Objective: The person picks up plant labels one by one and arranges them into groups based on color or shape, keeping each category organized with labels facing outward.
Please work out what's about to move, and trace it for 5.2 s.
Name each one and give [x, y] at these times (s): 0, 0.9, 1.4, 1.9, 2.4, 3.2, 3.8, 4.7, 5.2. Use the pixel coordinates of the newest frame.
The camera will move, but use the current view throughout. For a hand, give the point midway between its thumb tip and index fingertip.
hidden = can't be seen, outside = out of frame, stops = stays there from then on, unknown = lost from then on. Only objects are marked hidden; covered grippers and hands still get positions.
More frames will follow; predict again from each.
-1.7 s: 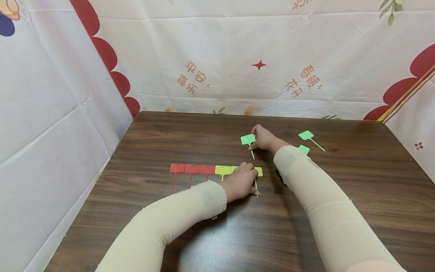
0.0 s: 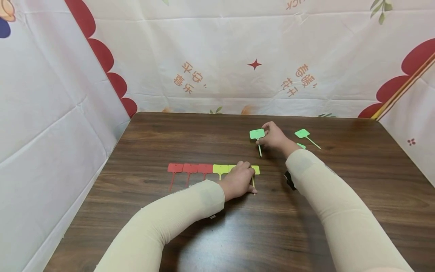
green plastic plant label: [258, 136] [265, 140] [270, 145] [273, 151] [272, 159] [271, 168] [270, 169] stops
right hand: [266, 135] [275, 139] [279, 145] [282, 151] [280, 159] [280, 168] [279, 170] stops

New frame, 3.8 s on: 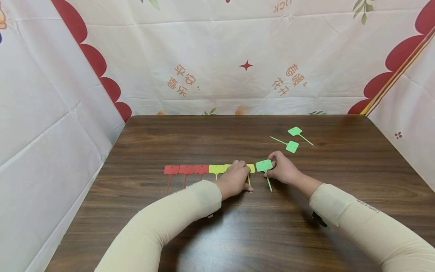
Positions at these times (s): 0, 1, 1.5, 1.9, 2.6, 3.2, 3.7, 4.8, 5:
left hand: [257, 185] [257, 185] [257, 185] [257, 185] [257, 185] [257, 185] [257, 185] [263, 179] [265, 179]
right hand: [273, 167] [272, 169] [272, 170] [272, 170] [272, 171] [272, 170] [272, 170] [281, 153] [285, 147]

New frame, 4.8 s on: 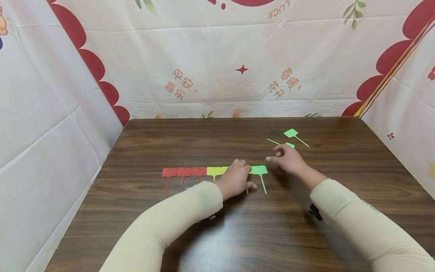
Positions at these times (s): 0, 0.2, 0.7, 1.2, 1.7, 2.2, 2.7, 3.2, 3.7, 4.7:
left hand: [260, 180] [261, 180] [265, 178] [267, 178] stops
right hand: [277, 154] [281, 148] [296, 138] [303, 136] [305, 138] [304, 141] [300, 146] stops

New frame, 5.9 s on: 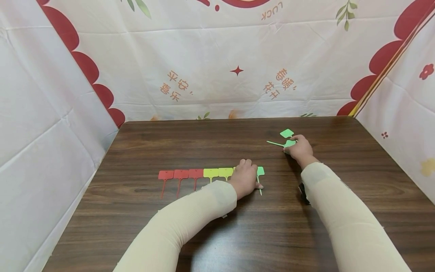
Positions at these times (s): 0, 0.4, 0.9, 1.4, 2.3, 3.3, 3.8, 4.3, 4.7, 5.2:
green plastic plant label: [289, 144] [291, 142] [292, 140] [295, 139] [293, 149] [286, 165] stops
right hand: [295, 144] [296, 142] [296, 139] [299, 138] [298, 149] [291, 167] stops

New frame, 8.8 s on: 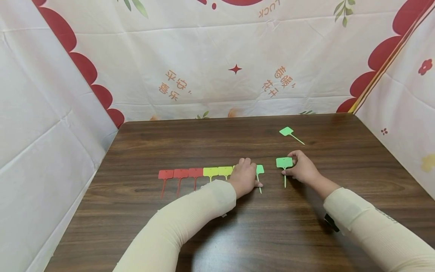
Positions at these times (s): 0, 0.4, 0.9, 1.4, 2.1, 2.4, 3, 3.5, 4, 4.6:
green plastic plant label: [285, 164] [282, 164] [277, 167] [274, 167] stops
right hand: [292, 165] [289, 165] [285, 168] [283, 169] [281, 169] stops

